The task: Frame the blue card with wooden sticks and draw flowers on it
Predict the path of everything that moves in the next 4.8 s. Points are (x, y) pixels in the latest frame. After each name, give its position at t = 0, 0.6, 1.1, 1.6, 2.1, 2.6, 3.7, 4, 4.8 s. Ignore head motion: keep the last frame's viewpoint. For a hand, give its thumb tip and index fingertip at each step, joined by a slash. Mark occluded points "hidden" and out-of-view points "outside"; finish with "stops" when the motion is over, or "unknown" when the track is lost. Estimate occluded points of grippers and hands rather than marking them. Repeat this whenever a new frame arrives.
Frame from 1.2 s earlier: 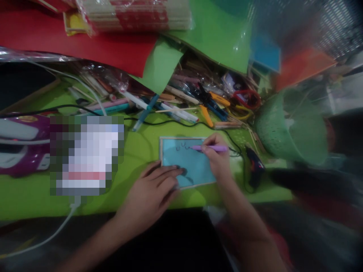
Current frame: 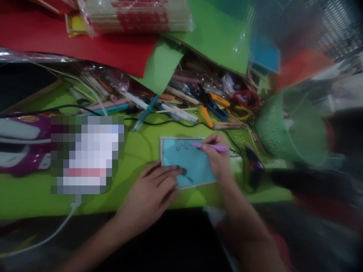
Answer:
purple pen: (209, 147) (207, 148) (201, 151) (200, 151) (199, 152) (197, 154) (197, 151) (197, 151) (205, 147)
right hand: (203, 145)/(205, 145) (199, 147)/(201, 144) (193, 148)/(198, 149) (192, 148)/(196, 150) (191, 150)/(195, 151) (190, 152)/(194, 152) (189, 150)/(194, 151) (190, 150)/(194, 151) (198, 145)/(202, 146)

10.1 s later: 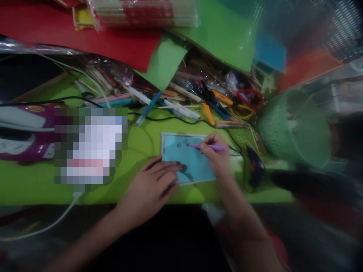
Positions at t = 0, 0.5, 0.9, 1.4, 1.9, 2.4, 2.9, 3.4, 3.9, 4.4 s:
right hand: (200, 145)/(204, 147) (201, 144)/(205, 146) (202, 143)/(204, 138) (196, 143)/(201, 143) stops

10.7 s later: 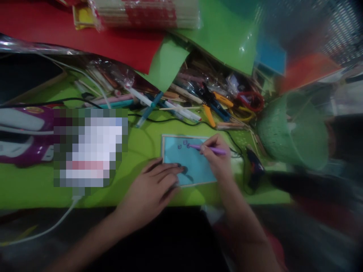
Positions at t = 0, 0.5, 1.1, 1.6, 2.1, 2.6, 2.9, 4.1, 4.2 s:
purple pen: (208, 149) (208, 149) (206, 149) (203, 152) (199, 151) stops
right hand: (201, 146)/(206, 148) (201, 146)/(205, 148) (200, 146)/(204, 148) (194, 150)/(200, 149) stops

